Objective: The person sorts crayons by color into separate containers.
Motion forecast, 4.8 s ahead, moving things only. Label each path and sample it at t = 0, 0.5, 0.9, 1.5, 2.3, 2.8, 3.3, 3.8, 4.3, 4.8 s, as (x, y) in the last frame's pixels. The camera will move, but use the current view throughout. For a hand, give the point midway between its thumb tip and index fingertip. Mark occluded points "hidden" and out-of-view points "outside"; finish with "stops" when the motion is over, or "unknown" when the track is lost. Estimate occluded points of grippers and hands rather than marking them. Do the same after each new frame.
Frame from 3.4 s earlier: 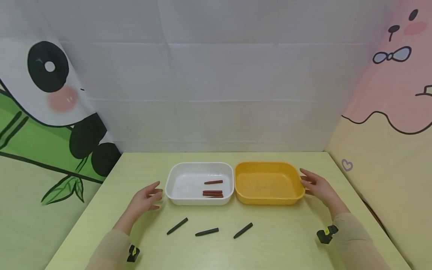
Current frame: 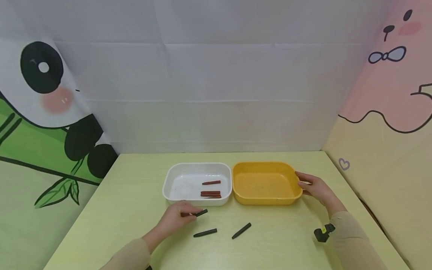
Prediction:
black crayon: (198, 214) (219, 204) (233, 195) (249, 174) (253, 170) (253, 170) (252, 182) stops
left hand: (193, 213) (214, 204) (227, 194) (243, 174) (247, 170) (247, 170) (247, 170) (245, 176) (240, 188) (226, 196)

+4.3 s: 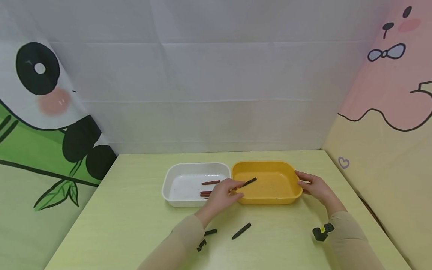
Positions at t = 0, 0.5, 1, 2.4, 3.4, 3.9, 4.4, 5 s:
black crayon: (210, 232) (210, 232) (210, 232) (208, 231) (217, 213) (230, 204) (241, 192) (251, 177)
left hand: (238, 188) (225, 196) (210, 208) (207, 231) (215, 213) (226, 203) (238, 191) (246, 176)

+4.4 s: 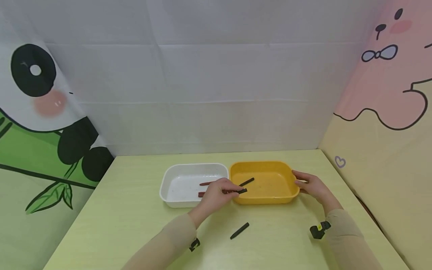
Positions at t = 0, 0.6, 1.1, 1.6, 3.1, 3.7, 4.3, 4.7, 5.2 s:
black crayon: (238, 192) (247, 177) (250, 173) (251, 176) (253, 195) stops
left hand: (235, 192) (243, 177) (246, 173) (246, 176) (245, 186) (247, 201) (240, 219) (237, 228) (236, 231)

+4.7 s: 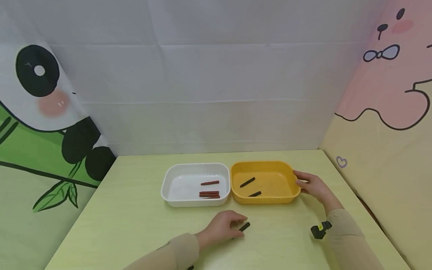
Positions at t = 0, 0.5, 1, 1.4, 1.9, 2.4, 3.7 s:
black crayon: (242, 229) (242, 228) (243, 229) (243, 227) (246, 214) (249, 193) (254, 179)
left hand: (239, 226) (238, 229) (236, 228) (236, 226) (238, 213) (242, 193) (247, 179)

